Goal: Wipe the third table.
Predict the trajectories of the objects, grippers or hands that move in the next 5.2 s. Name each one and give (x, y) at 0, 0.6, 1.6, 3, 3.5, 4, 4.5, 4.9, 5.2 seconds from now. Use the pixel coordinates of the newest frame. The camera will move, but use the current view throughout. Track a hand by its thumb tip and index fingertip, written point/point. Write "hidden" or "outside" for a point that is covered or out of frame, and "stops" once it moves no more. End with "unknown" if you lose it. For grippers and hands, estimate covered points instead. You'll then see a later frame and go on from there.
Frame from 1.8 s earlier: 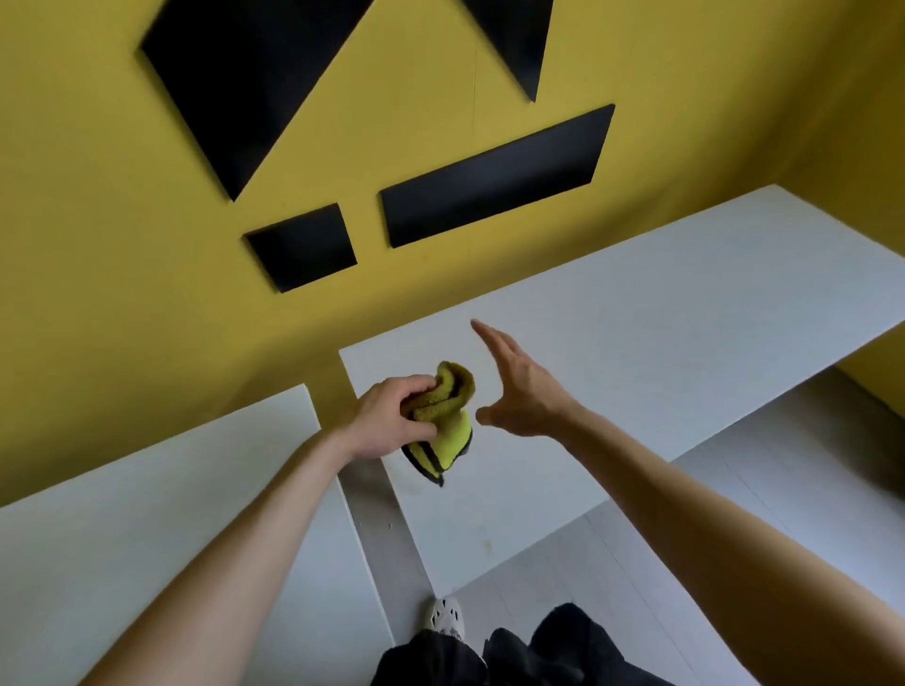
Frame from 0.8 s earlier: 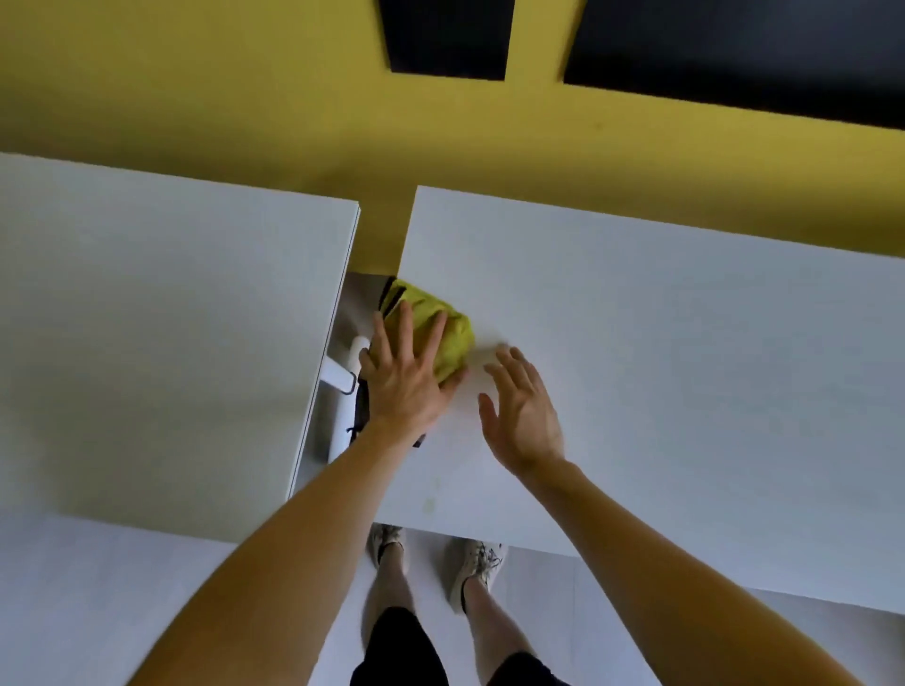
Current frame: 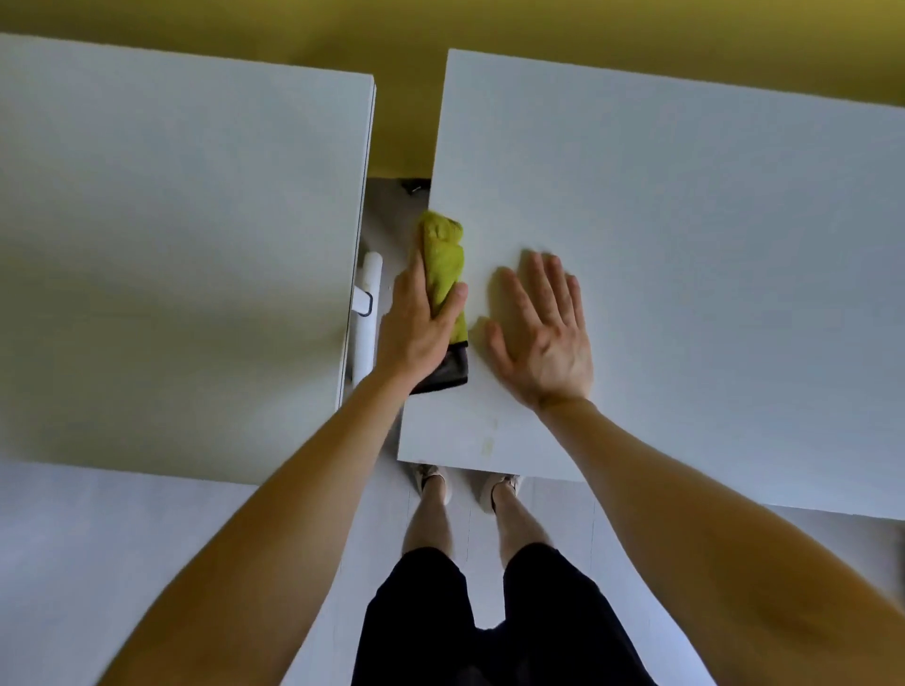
yellow-green cleaning cloth with dark trim: (443, 297) (431, 400) (452, 239) (457, 172) (464, 145) (456, 190) (545, 71) (517, 144) (587, 114)
left hand: (467, 278)/(421, 232) (446, 390)/(422, 333) (465, 218)/(439, 166) (465, 153)/(441, 107) (469, 126)/(443, 82) (466, 163)/(438, 120) (522, 116)/(576, 1) (478, 184)/(443, 134) (494, 195)/(474, 147)
right hand: (492, 316)/(520, 263) (499, 316)/(523, 265) (499, 312)/(516, 266) (487, 173)/(526, 118) (495, 197)/(525, 143) (519, 198)/(528, 146) (604, 152)/(598, 138) (523, 163)/(520, 115) (574, 111)/(588, 114)

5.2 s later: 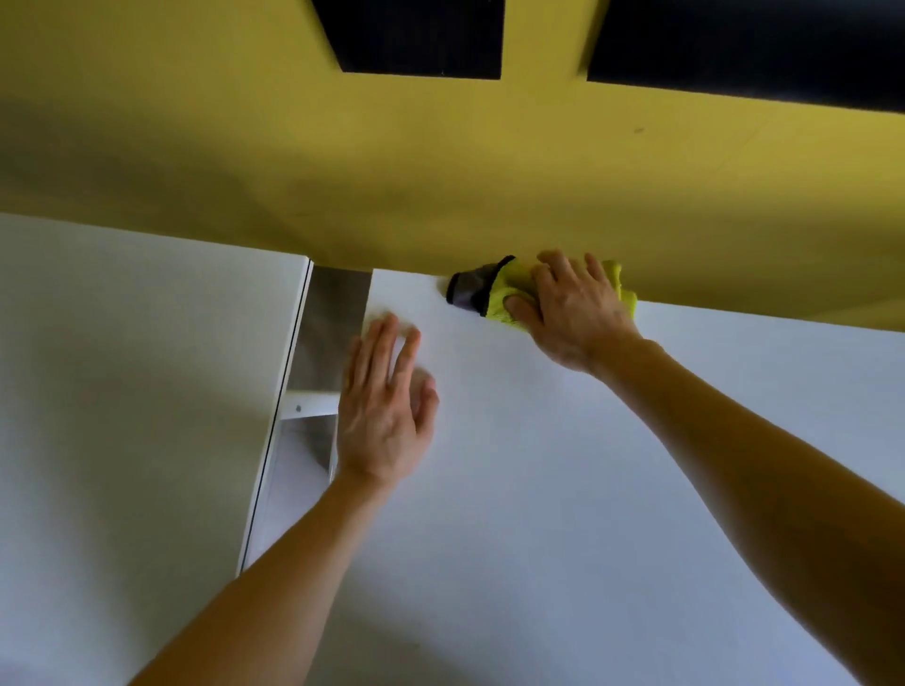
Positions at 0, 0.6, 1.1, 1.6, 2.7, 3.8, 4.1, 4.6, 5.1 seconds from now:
yellow-green cleaning cloth with dark trim: (530, 291) (461, 280) (490, 284) (526, 294) (606, 308) (630, 307) (854, 333) (642, 305) (675, 304)
left hand: (425, 373)/(407, 325) (421, 371)/(405, 327) (424, 372)/(406, 327) (425, 375)/(407, 328) (424, 368)/(410, 328) (652, 411)/(637, 361) (643, 409)/(633, 360) (641, 404)/(626, 355) (635, 402)/(619, 352)
right hand: (511, 296)/(537, 285) (433, 284)/(449, 282) (456, 282)/(475, 270) (492, 293)/(508, 277) (580, 302)/(583, 281) (606, 304)/(601, 295) (839, 324)/(826, 313) (630, 304)/(621, 286) (652, 298)/(651, 293)

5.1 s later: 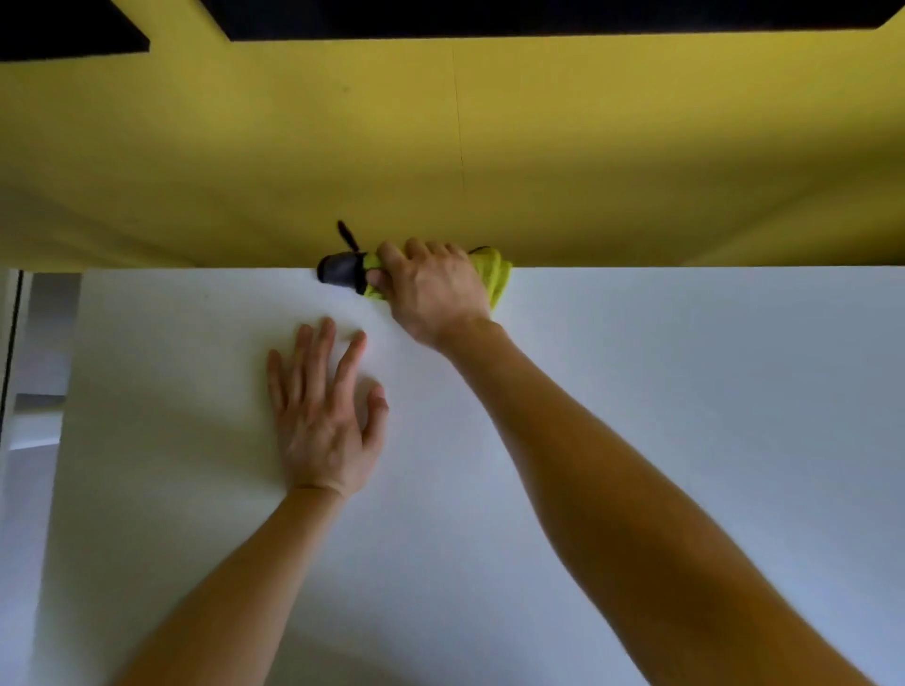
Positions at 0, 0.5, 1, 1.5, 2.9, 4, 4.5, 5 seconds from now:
yellow-green cleaning cloth with dark trim: (414, 273) (610, 273) (589, 276) (597, 273) (704, 274) (744, 269) outside outside
left hand: (369, 379)/(348, 331) (374, 382)/(354, 332) (376, 383)/(359, 335) (599, 412)/(586, 362) (666, 389)/(653, 344) (683, 386)/(652, 343) outside outside
right hand: (377, 270)/(396, 264) (571, 264)/(591, 276) (553, 274)/(572, 265) (571, 277)/(576, 264) (689, 279)/(677, 262) (715, 266)/(709, 267) outside outside

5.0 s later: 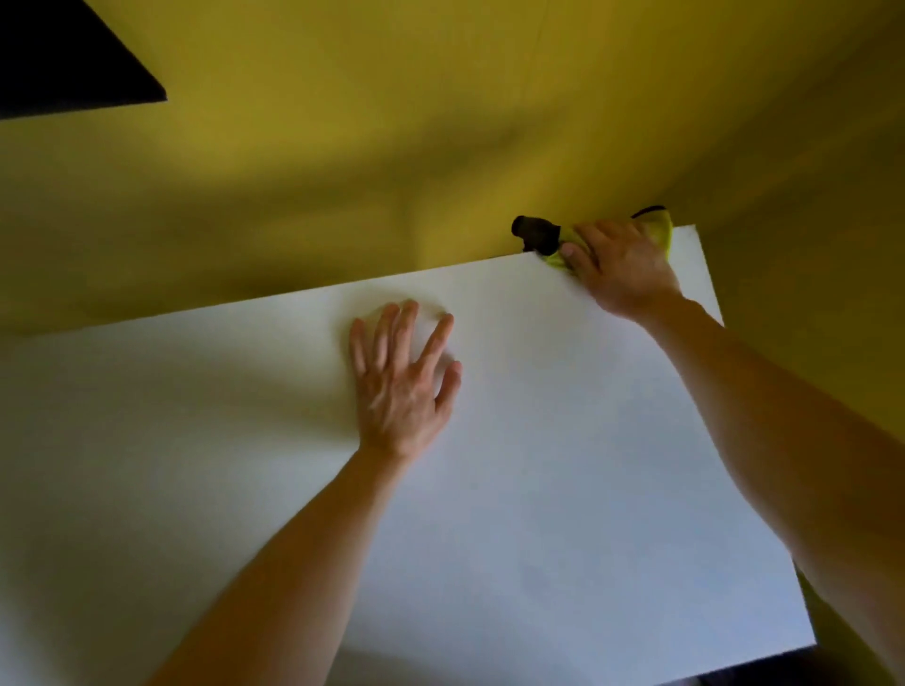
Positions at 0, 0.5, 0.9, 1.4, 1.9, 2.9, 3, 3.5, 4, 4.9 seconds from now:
yellow-green cleaning cloth with dark trim: (594, 238) (578, 240) (497, 255) (688, 234) (685, 216) (277, 666) (168, 674) outside outside outside
left hand: (446, 352)/(438, 310) (446, 354)/(438, 311) (471, 372)/(438, 311) (507, 440)/(521, 305) (505, 441)/(523, 308) (239, 589)/(231, 548) (121, 643)/(126, 596) outside outside outside
right hand: (566, 240)/(581, 246) (550, 237)/(563, 243) (449, 262)/(461, 256) (667, 249)/(684, 224) (669, 238)/(684, 207) (243, 652)/(279, 514) (255, 621)/(244, 530) outside outside outside

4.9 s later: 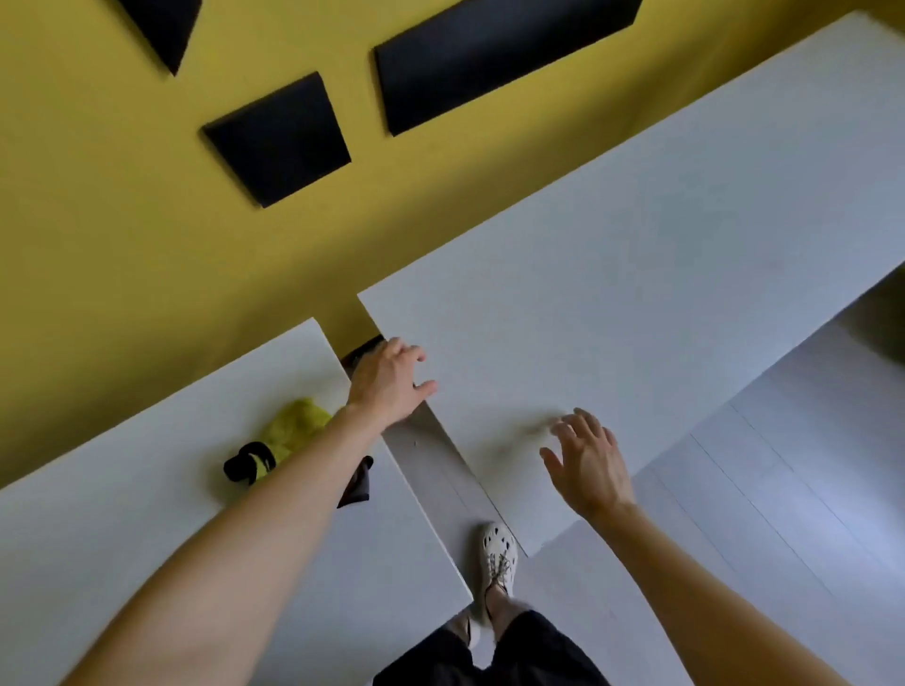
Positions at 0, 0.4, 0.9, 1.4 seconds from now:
long white table: (651, 276) (667, 281) (628, 304) (614, 327)
left hand: (439, 381)/(421, 358) (476, 325)/(442, 265) (451, 322)/(418, 252) (422, 345)/(389, 275)
right hand: (547, 452)/(558, 436) (547, 458)/(604, 454) (546, 453)/(614, 467) (514, 485)/(584, 498)

